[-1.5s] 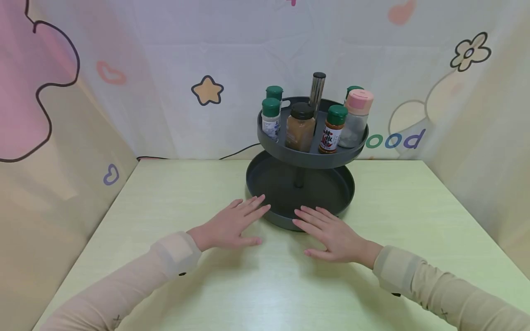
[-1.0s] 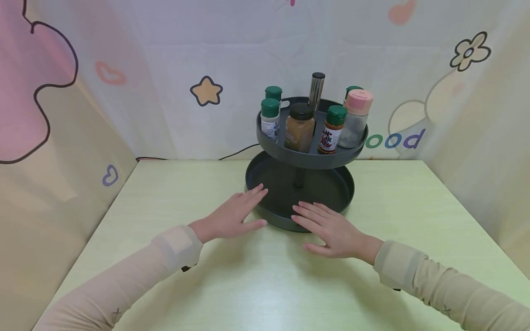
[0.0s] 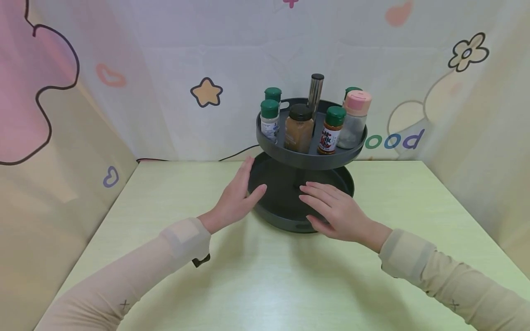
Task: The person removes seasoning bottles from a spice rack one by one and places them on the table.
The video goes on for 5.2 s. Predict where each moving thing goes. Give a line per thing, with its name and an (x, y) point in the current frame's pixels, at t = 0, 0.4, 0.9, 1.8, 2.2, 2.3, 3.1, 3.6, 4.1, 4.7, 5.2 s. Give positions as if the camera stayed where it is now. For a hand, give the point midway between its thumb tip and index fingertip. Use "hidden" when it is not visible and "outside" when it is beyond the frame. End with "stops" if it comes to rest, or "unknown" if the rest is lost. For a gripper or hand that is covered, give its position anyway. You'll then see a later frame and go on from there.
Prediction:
left hand: (261, 170) (264, 162) (271, 161) (278, 159) unknown
right hand: (302, 205) (307, 195) (324, 174) (359, 147) (365, 142) (367, 142) (372, 136) (370, 127) (372, 119) (371, 110) (364, 103)

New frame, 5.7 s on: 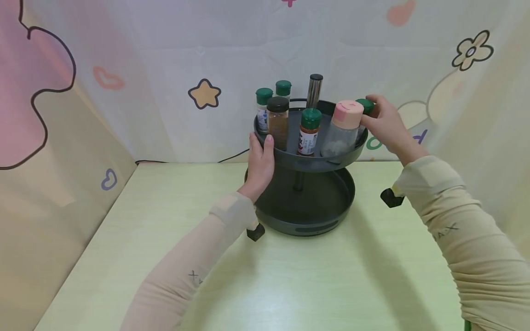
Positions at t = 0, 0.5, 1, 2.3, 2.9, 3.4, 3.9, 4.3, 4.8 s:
green-capped white seasoning bottle: (363, 117) (362, 117) (363, 116) (376, 103) (387, 103) (392, 113) (395, 120) (392, 130) hidden
right hand: (355, 109) (352, 111) (353, 112) (369, 94) (380, 90) (385, 95) (386, 103) (382, 113) (369, 132)

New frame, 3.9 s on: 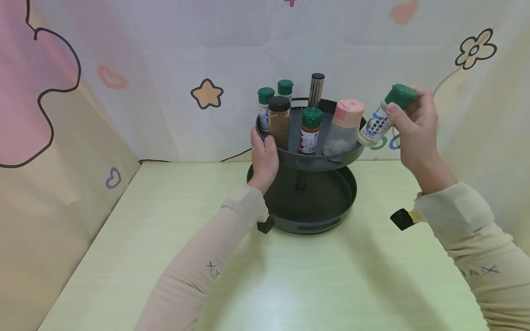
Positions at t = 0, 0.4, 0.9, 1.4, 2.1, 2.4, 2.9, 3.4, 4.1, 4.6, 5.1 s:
green-capped white seasoning bottle: (385, 115) (379, 126) (364, 145) (348, 165) (328, 187) (320, 197) (313, 208) (306, 223) (297, 234) stops
right hand: (387, 102) (382, 112) (369, 131) (350, 153) (329, 177) (322, 188) (313, 199) (305, 214) (293, 224) stops

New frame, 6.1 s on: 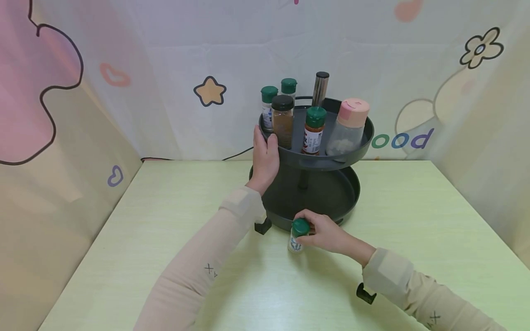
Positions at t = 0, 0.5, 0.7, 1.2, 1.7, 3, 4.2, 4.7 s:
right hand: (294, 227) (294, 226) (295, 225) (298, 218) (304, 208) (330, 174) (358, 140) (357, 134)

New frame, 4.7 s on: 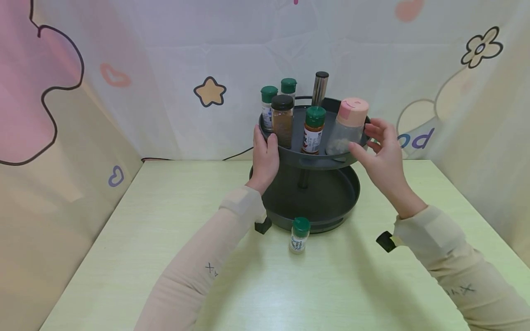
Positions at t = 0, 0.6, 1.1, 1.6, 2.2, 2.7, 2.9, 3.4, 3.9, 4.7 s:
clear bottle with pink cap: (348, 127) (348, 127) (348, 127) (348, 127) (348, 127) (348, 127) (348, 127) (348, 125) (350, 121) (353, 115)
right hand: (356, 133) (352, 125) (351, 122) (348, 122) (345, 124) (343, 124) (344, 124) (345, 123) (346, 118) (349, 110)

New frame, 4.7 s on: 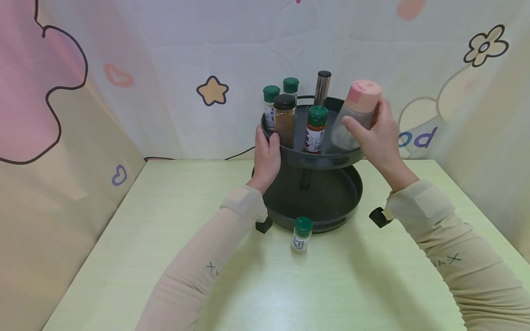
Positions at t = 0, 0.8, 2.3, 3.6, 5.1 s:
clear bottle with pink cap: (356, 115) (362, 114) (377, 133) (367, 167) (349, 198)
right hand: (351, 109) (359, 107) (373, 128) (365, 160) (348, 187)

